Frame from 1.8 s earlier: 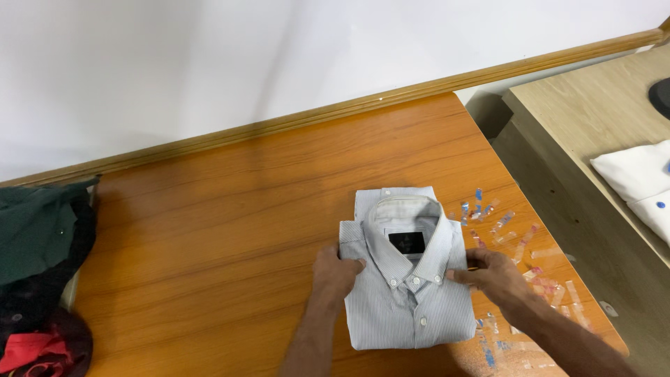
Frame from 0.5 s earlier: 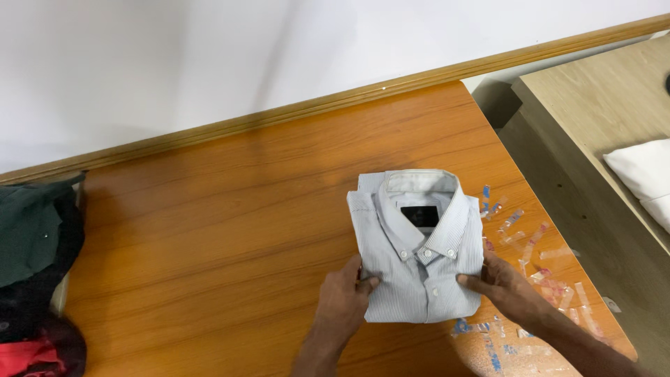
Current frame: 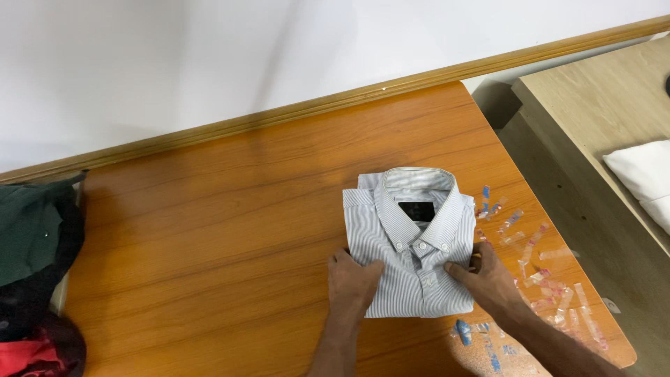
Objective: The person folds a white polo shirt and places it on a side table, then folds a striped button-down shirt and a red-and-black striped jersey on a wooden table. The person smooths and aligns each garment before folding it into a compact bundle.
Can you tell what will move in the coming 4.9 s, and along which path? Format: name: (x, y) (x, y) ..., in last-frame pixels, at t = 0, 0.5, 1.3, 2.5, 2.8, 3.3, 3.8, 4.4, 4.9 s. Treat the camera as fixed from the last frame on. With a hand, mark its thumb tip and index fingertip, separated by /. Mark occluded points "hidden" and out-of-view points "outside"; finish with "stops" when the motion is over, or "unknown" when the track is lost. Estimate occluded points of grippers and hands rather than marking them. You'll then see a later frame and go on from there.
gray striped button-down shirt: (411, 246) (424, 266) (458, 329) outside outside outside outside outside outside
left hand: (379, 264)/(338, 252) (393, 282)/(363, 285) (418, 329)/(382, 320) outside outside outside/(669, 290) outside/(630, 287) (503, 333)/(468, 313) (391, 370)/(367, 353)
right hand: (447, 267)/(470, 257) (456, 264)/(460, 264) (479, 304)/(484, 294) outside outside outside outside (585, 297)/(590, 278) (453, 348)/(457, 331)

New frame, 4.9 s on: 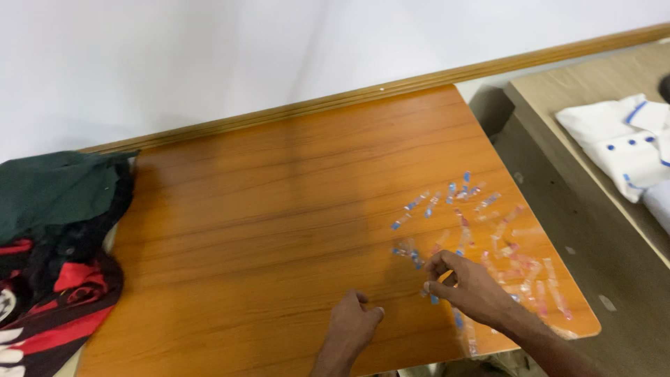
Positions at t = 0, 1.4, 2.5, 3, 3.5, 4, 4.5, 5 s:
red-and-black striped jersey: (50, 309) (50, 309) (89, 294) (315, 268) (333, 258) (352, 242) (373, 235) (366, 235)
left hand: (379, 311)/(362, 302) (126, 339)/(117, 329) (183, 230)/(177, 218) (312, 270)/(300, 227) (305, 267)/(309, 246) (355, 250)/(350, 229) (325, 234)/(313, 224) (346, 236)/(338, 215)
right hand: (426, 285)/(433, 276) (346, 271)/(349, 262) (321, 260)/(327, 256) (419, 232)/(416, 228) (405, 228)/(414, 207) (391, 227)/(382, 215) (448, 175)/(445, 161) (404, 228)/(405, 195)

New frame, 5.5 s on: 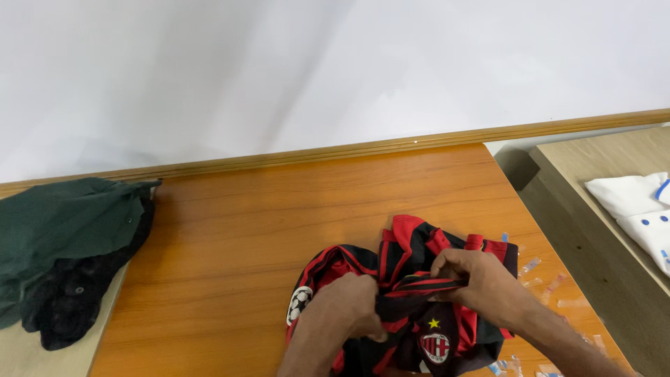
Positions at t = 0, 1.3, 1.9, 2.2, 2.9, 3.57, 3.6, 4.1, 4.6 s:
red-and-black striped jersey: (403, 304) (402, 298) (402, 271) (360, 278) (336, 278) (366, 278) (371, 289) (369, 299) (386, 292)
left hand: (384, 332)/(367, 295) (383, 245)/(368, 238) (304, 229)/(289, 235) (253, 198)/(243, 212) (213, 233)/(206, 236) (233, 302)/(223, 313) (241, 326)/(223, 340) (307, 353)/(306, 308) (352, 289)/(340, 276)
right hand: (436, 296)/(436, 282) (462, 274)/(459, 240) (555, 177)/(536, 172) (515, 187)/(505, 180) (480, 260)/(479, 258) (505, 307)/(508, 309) (509, 325)/(508, 328) (454, 316)/(453, 302) (412, 341)/(409, 296)

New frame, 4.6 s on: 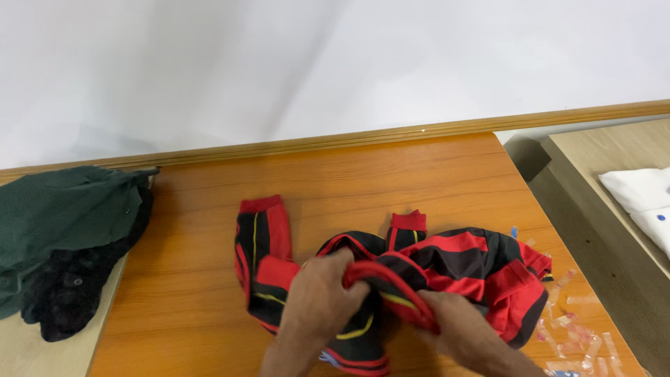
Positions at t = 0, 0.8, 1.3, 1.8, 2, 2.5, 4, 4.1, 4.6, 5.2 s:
red-and-black striped jersey: (393, 288) (373, 279) (387, 312) (339, 95) (348, 108) (380, 265) hidden (382, 253) (381, 251) (399, 254)
left hand: (358, 285)/(346, 271) (317, 295)/(290, 259) (324, 332)/(320, 330) (220, 89)/(182, 49) (194, 131)/(182, 100) (294, 376)/(288, 361) unknown
right hand: (417, 337)/(415, 291) (493, 267)/(472, 228) (466, 341)/(466, 297) (501, 124)/(506, 93) (545, 118)/(548, 109) (506, 305)/(512, 285) (477, 350)/(461, 301) (474, 349)/(462, 306) (443, 363)/(434, 335) (454, 310)/(433, 301)

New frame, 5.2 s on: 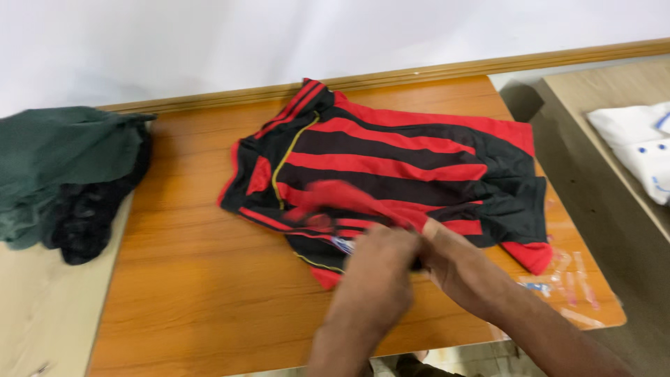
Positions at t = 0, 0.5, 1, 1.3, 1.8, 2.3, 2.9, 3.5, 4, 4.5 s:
red-and-black striped jersey: (382, 183) (381, 193) (390, 202) (388, 199) (387, 187) (387, 187) (386, 197) (386, 202) (384, 201) (386, 210)
left hand: (401, 266)/(414, 256) (347, 297)/(352, 272) (340, 278)/(327, 262) (304, 290)/(311, 271) (311, 246)/(282, 228) (327, 249)/(309, 252) (316, 278)/(309, 276) (323, 279)/(315, 264) (314, 270)/(315, 282) (317, 254)/(306, 255)
right hand: (432, 233)/(414, 230) (498, 217)/(478, 220) (570, 211)/(558, 203) (551, 213)/(553, 217) (522, 234)/(526, 225) (511, 270)/(518, 247) (522, 274)/(520, 256) (529, 264)/(545, 246) (544, 267)/(551, 255) (495, 294)/(493, 257)

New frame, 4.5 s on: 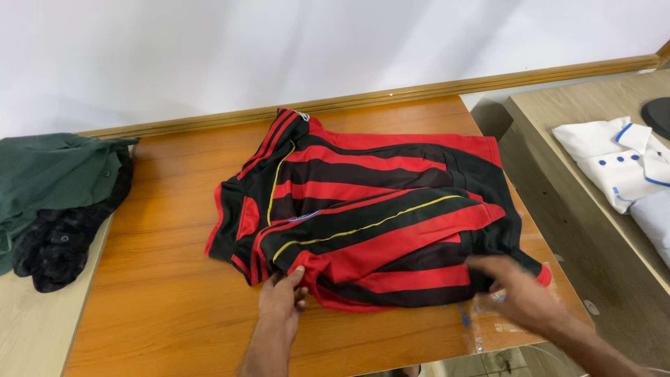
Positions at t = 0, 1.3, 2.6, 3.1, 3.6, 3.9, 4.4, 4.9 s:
red-and-black striped jersey: (368, 220) (372, 226) (378, 231) (382, 225) stops
left hand: (301, 267)/(290, 268) (308, 296)/(296, 265) (322, 277)/(322, 266) (377, 290)/(381, 268) (336, 265)/(325, 261) (291, 271)/(302, 261) (416, 291)/(404, 247) (402, 268)/(388, 254)
right hand: (476, 299)/(473, 263) (481, 280)/(476, 252) (436, 292)/(414, 245) (391, 291)/(388, 272) (455, 262)/(441, 247) (471, 255)/(465, 243) (429, 268)/(436, 255) (434, 275)/(445, 260)

